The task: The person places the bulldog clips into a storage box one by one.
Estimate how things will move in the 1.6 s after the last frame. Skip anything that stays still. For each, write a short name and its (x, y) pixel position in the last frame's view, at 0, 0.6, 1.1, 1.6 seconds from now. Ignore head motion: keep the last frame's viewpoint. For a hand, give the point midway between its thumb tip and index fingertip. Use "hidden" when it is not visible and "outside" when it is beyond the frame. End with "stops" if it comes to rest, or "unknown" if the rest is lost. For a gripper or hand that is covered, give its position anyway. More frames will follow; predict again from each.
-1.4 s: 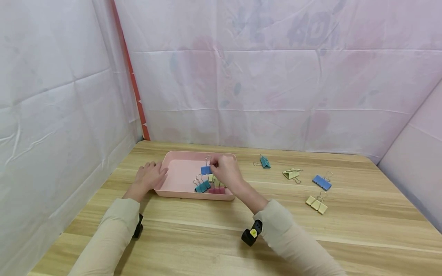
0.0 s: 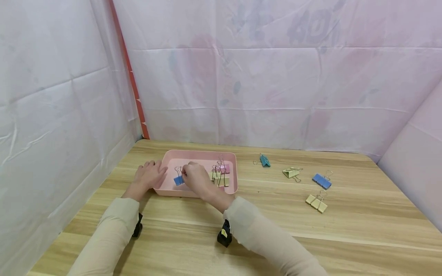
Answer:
right hand: (188, 175) (189, 182) (193, 183) unknown

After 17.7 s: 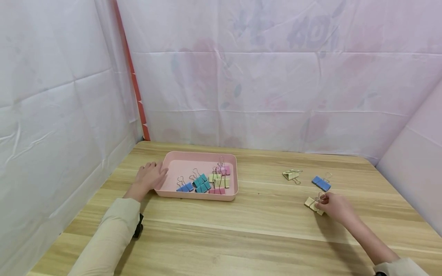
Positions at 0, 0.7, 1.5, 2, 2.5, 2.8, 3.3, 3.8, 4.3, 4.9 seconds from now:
yellow bulldog clip: (314, 205) (314, 203) (302, 197) (297, 195) (293, 194) (289, 192) (282, 187) (273, 179) (263, 174) (254, 170)
right hand: (330, 204) (328, 206) (315, 199) (311, 197) (306, 195) (302, 193) (295, 187) (286, 179) (276, 173) (266, 170)

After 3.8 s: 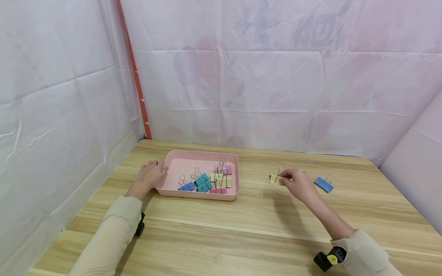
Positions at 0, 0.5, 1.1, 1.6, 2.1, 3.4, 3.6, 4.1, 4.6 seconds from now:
yellow bulldog clip: (276, 179) (265, 174) (256, 170) (245, 167) (235, 164) (227, 173) stops
right hand: (288, 180) (278, 174) (268, 170) (256, 166) (245, 163) (240, 170) (243, 169) (249, 165) (267, 160)

